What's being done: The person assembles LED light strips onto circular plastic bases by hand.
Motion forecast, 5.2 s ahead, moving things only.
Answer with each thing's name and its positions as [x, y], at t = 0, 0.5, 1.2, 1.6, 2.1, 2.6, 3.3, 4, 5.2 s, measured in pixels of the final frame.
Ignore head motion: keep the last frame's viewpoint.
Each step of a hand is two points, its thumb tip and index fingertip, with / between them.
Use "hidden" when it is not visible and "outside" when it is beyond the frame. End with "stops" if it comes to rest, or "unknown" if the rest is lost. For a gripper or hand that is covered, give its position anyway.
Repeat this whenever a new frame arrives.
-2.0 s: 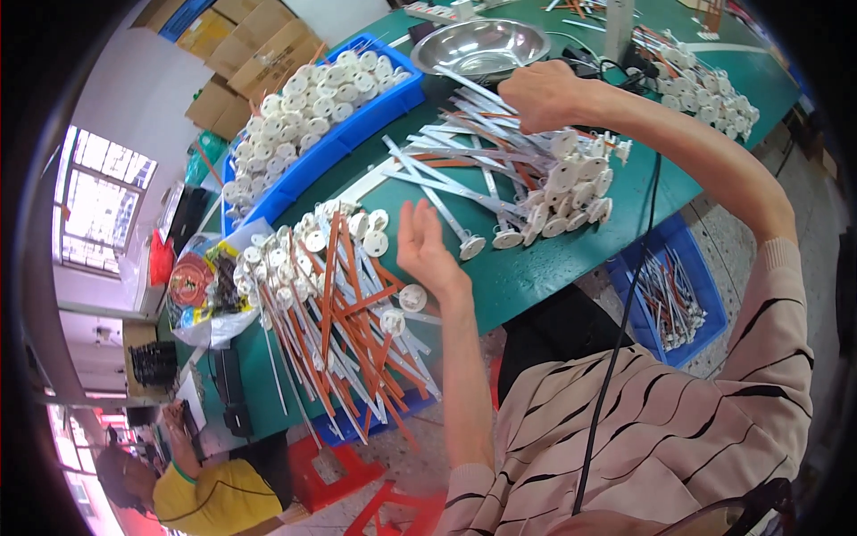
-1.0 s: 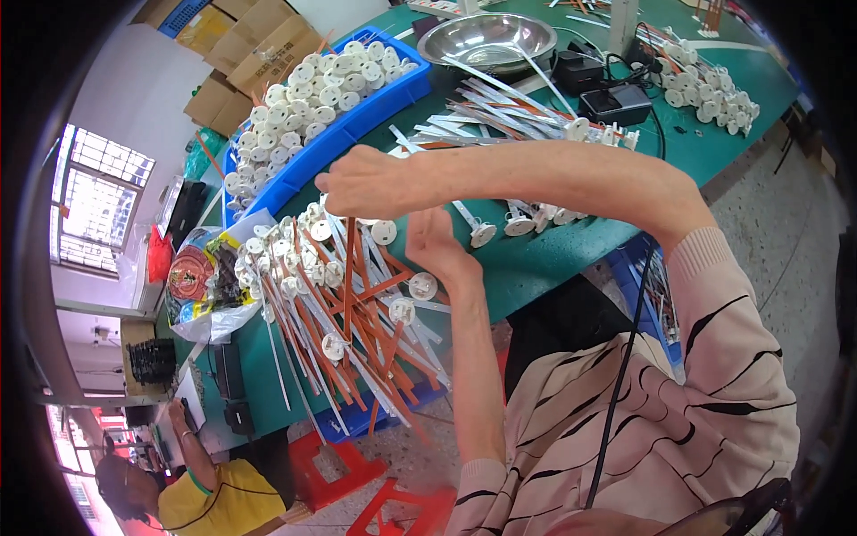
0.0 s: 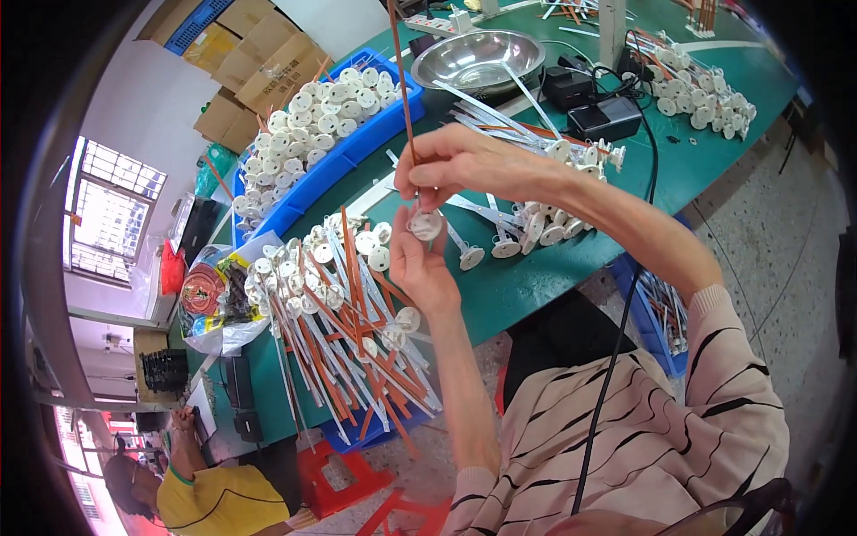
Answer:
LED strip with round white base: [407, 118] [435, 117] [434, 117] [431, 130] [474, 130] [451, 130] [440, 127] [423, 137] [416, 141]
left hand: [398, 234]/[397, 211] [450, 236]/[420, 208] [441, 238]/[420, 212] [437, 237]/[423, 211] [427, 240]/[420, 211] [421, 236]/[422, 207] [434, 235]/[436, 209] [438, 234]/[443, 211] [438, 235]/[439, 217]
right hand: [413, 178]/[409, 194] [433, 190]/[410, 191] [440, 189]/[433, 196] [441, 192]/[433, 189] [444, 206]/[442, 200] [436, 220]/[433, 212] [448, 210]/[436, 209] [451, 209]/[440, 212] [444, 219]/[440, 216]

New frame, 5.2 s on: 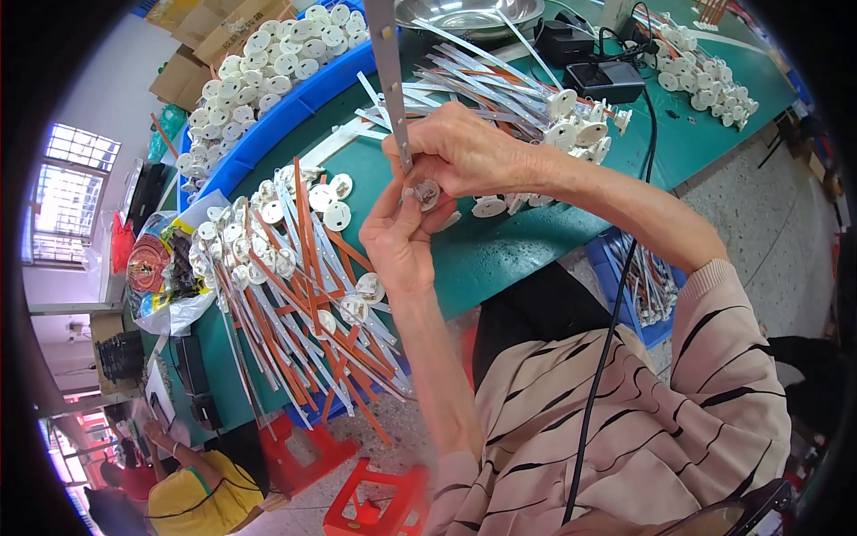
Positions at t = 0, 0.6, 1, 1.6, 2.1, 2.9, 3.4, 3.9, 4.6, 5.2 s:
LED strip with round white base: [391, 78] [372, 77] [390, 81] [340, 70] [435, 67] hidden hidden hidden hidden hidden
LED strip with round white base: [304, 234] [304, 234] [304, 234] [304, 234] [304, 234] [304, 234] [315, 253] [324, 243] [357, 227] [294, 271]
left hand: [409, 191]/[409, 170] [405, 194]/[410, 175] [405, 197]/[409, 178] [411, 192]/[417, 171] [388, 183]/[363, 174] [424, 151]/[418, 142] [421, 154]/[412, 139] [431, 157]/[426, 139] [342, 206]/[293, 209] [355, 263]/[318, 230]
right hand: [419, 171]/[414, 168] [422, 173]/[414, 169] [424, 178]/[421, 173] [428, 182]/[417, 171] [479, 115]/[481, 111] [426, 126]/[420, 114] [299, 198]/[299, 195] [325, 169]/[326, 170] [400, 108]/[400, 111] [417, 113]/[405, 125]

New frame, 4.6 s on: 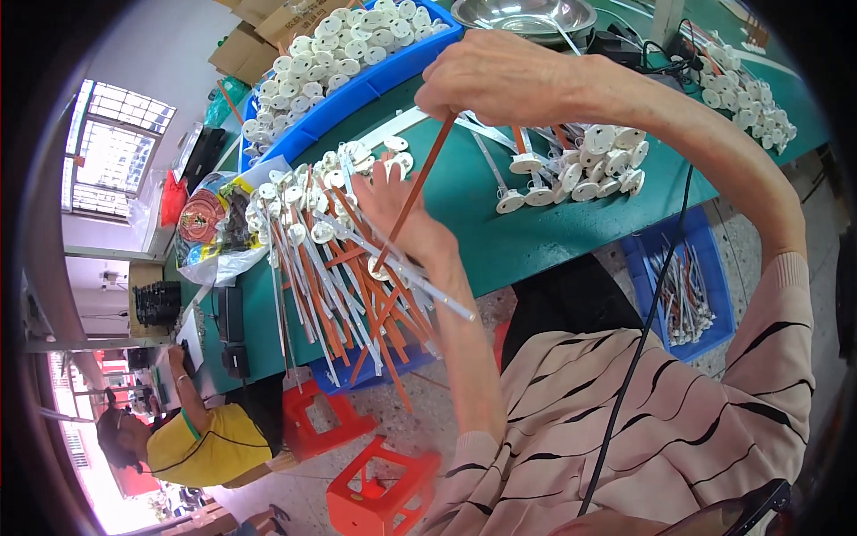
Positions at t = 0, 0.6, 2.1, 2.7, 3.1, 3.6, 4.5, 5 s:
LED strip with round white base: [416, 190] [364, 209] [628, 117] outside [589, 16] [587, 60] [535, 75] [552, 66]
left hand: [401, 179]/[355, 178] [407, 229]/[377, 197] [444, 132]/[466, 106] [492, 170]/[501, 167] [501, 158]/[459, 114] [483, 170]/[466, 135] [481, 174]/[479, 138] [489, 170]/[485, 142]
right hand: [461, 98]/[461, 101] [475, 102]/[464, 111] [521, 159]/[474, 91] [505, 69]/[485, 60] [509, 72]/[494, 73] [503, 113]/[491, 95] [499, 134]/[499, 131] [496, 149]/[498, 145]

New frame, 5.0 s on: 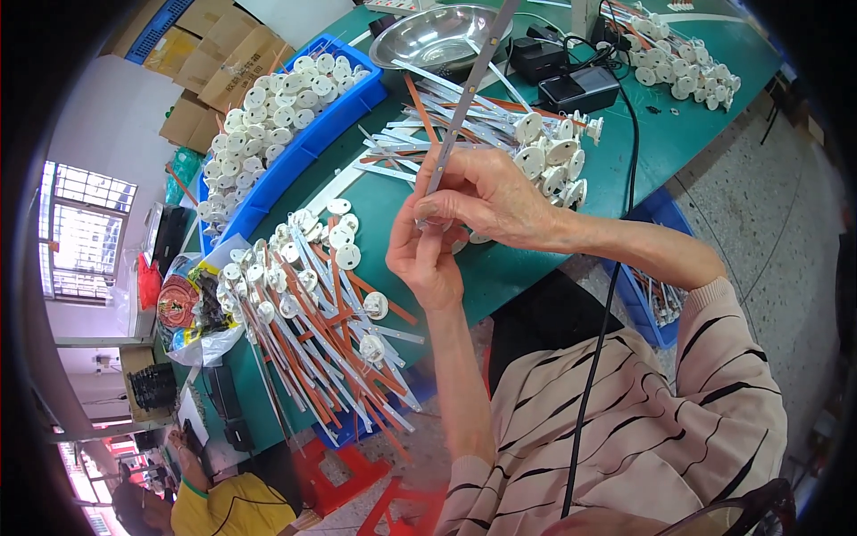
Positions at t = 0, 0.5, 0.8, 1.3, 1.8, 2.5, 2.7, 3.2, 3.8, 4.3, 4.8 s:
LED strip with round white base: [466, 100] [465, 105] [464, 96] [474, 106] [470, 107] [504, 130] [470, 122] [467, 114] [380, 114] hidden hidden
left hand: [429, 220]/[420, 191] [430, 217]/[425, 194] [441, 217]/[416, 191] [444, 218]/[421, 193] [442, 220]/[415, 199] [439, 223]/[409, 205] [438, 223]/[408, 205] [434, 221]/[406, 203] [400, 230]/[378, 212] [438, 219]/[409, 204] [457, 220]/[436, 203]
right hand: [426, 204]/[429, 196] [437, 198]/[439, 187] [441, 200]/[444, 190] [443, 205]/[444, 192] [445, 205]/[444, 200] [446, 210]/[444, 210] [444, 210]/[442, 210] [439, 211]/[440, 209] [431, 177]/[435, 171] [460, 172]/[445, 160] [340, 254]/[331, 254]

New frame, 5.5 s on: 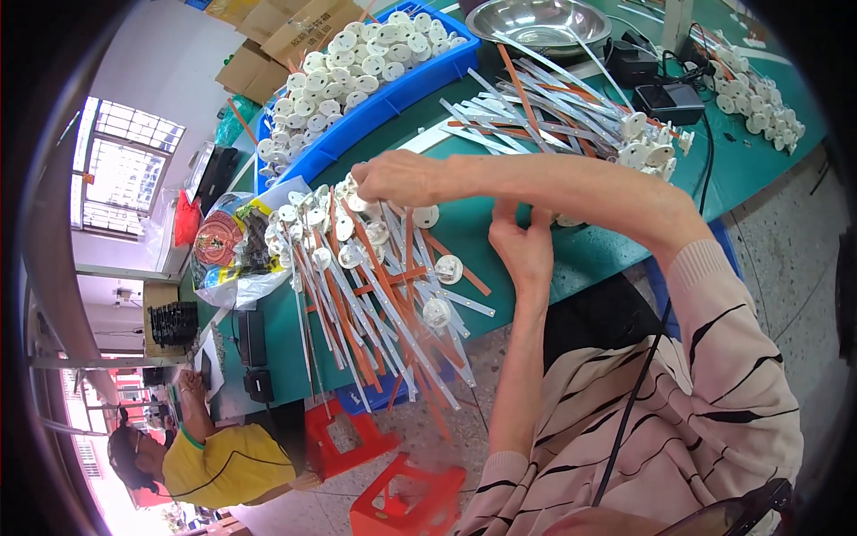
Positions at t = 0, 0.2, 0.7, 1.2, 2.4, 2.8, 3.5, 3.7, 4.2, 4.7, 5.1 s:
LED strip with round white base: hidden [398, 197] [430, 51] [427, 61] [497, 81] [496, 80] [479, 82] [484, 86] [493, 84] [472, 80] [430, 63]
left hand: [543, 201]/[523, 181] [537, 201]/[515, 176] [516, 194]/[461, 175] [513, 192]/[476, 168] [520, 194]/[503, 166] [529, 192]/[517, 170] [531, 193]/[509, 167] [531, 194]/[502, 166] [538, 199]/[503, 170] [536, 200]/[497, 171] [530, 196]/[506, 171]
right hand: [382, 199]/[386, 195] [407, 157]/[406, 157] [473, 134]/[478, 137] [492, 167]/[494, 161] [506, 168]/[513, 161] [517, 180]/[527, 169] [525, 188]/[523, 175] [526, 189]/[523, 175] [529, 189]/[537, 170] [524, 190]/[532, 176] [517, 191]/[515, 174]

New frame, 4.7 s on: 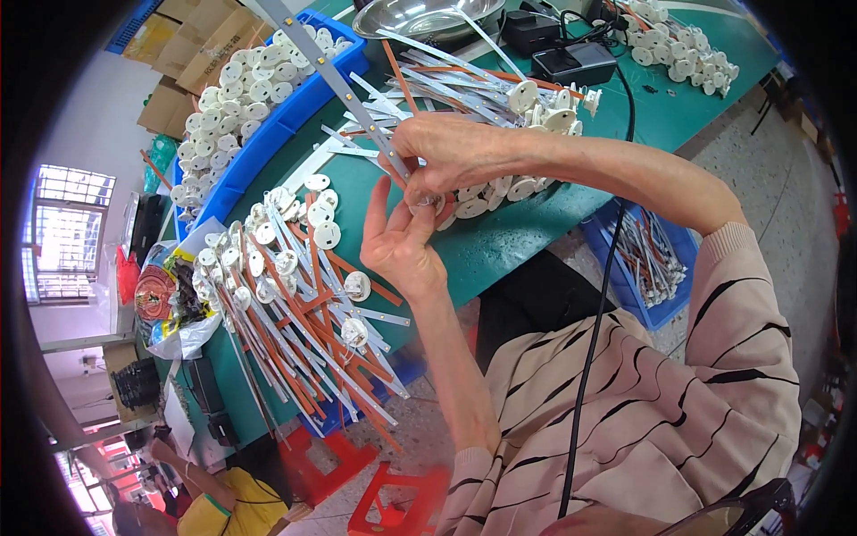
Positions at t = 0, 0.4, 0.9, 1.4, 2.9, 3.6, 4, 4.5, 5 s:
LED strip with round white base: [341, 91] [296, 85] [291, 92] [280, 100] hidden hidden hidden hidden hidden
LED strip with round white base: hidden hidden hidden hidden [337, 318] [332, 219] [384, 89] [370, 47] [396, 45]
left hand: [427, 201]/[386, 179] [422, 197]/[397, 176] [422, 203]/[385, 183] [418, 203]/[379, 181] [449, 195]/[414, 176] [438, 198]/[409, 178] [337, 252]/[320, 231] [385, 195]/[348, 143] [439, 182]/[387, 138]
right hand: [412, 193]/[420, 177] [402, 197]/[400, 179] [398, 193]/[398, 183] [395, 197]/[396, 183] [332, 298]/[327, 291] [385, 173]/[382, 168] [484, 70]/[486, 66] [387, 122]/[386, 119] [403, 128]/[399, 111]

